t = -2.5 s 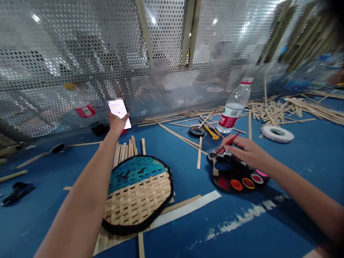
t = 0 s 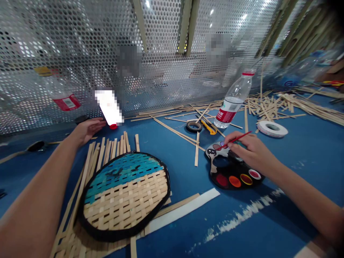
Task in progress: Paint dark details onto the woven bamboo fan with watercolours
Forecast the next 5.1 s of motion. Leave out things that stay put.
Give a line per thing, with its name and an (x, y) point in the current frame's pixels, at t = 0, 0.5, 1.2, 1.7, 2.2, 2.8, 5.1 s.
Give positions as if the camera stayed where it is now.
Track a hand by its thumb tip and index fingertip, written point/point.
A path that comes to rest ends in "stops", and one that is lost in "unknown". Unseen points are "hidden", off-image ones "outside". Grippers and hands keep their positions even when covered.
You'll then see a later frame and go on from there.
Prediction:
left hand: (100, 116)/(103, 119) (100, 116)/(103, 119) (100, 116)/(103, 119) (100, 116)/(103, 119) (100, 116)/(103, 119) (100, 116)/(103, 119) outside
right hand: (226, 144)/(223, 146) (226, 144)/(223, 148) (225, 142)/(225, 146) (224, 141)/(224, 144) (221, 142)/(222, 147) (223, 140)/(223, 146) (227, 136)/(227, 141)

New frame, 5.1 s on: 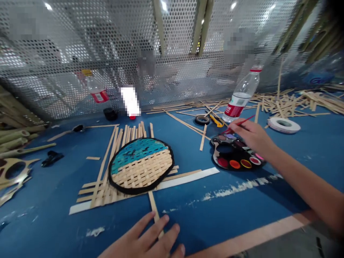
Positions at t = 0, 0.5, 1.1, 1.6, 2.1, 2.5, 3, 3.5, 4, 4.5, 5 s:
red paintbrush: (238, 124) (181, 140) (193, 137) (171, 168) (171, 170) (170, 169) (171, 169) (170, 170) (171, 172) (169, 176) (173, 172)
round woven bamboo fan: (141, 166) (133, 177) (151, 169) (160, 172) (162, 175) stops
left hand: outside/(183, 247) outside/(215, 238) outside/(229, 248) (189, 249)/(186, 208) (174, 227)/(185, 214) (175, 228)/(185, 215) (177, 230)/(186, 214) (176, 229)/(186, 214) stops
right hand: (230, 124)/(230, 129) (171, 145)/(168, 146) (191, 132)/(185, 135) (165, 169)/(165, 173) (165, 171)/(165, 177) (166, 170)/(164, 175) (166, 170)/(165, 176) (167, 170)/(163, 175) (166, 173)/(163, 178) (164, 178)/(162, 183) (166, 174)/(165, 180)

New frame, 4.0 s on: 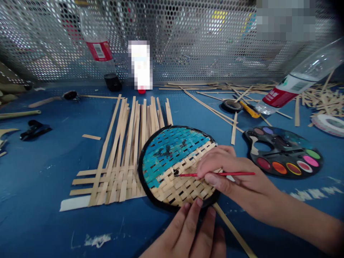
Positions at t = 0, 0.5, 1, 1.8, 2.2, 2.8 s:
red paintbrush: (215, 174) (213, 180) (218, 175) (214, 179) (218, 178) (218, 183)
right hand: (206, 175)/(200, 180) (204, 181)/(200, 188) (207, 176)/(204, 183) (204, 177)/(198, 183) (207, 179)/(199, 184) (208, 182)/(202, 189)

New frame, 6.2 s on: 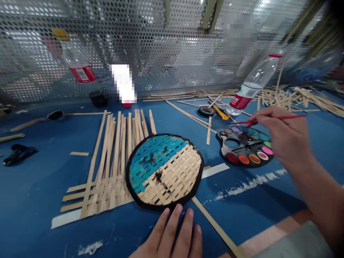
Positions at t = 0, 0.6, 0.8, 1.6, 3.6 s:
red paintbrush: (267, 120) (201, 196) (189, 190) (196, 192) (246, 125)
left hand: (196, 250)/(198, 227) (191, 245)/(200, 224) (191, 246)/(202, 227) (190, 244)/(200, 225) unknown
right hand: (254, 119)/(247, 123) (191, 194)/(186, 204) (186, 192)/(176, 197) (187, 190)/(183, 202) (236, 125)/(236, 130)

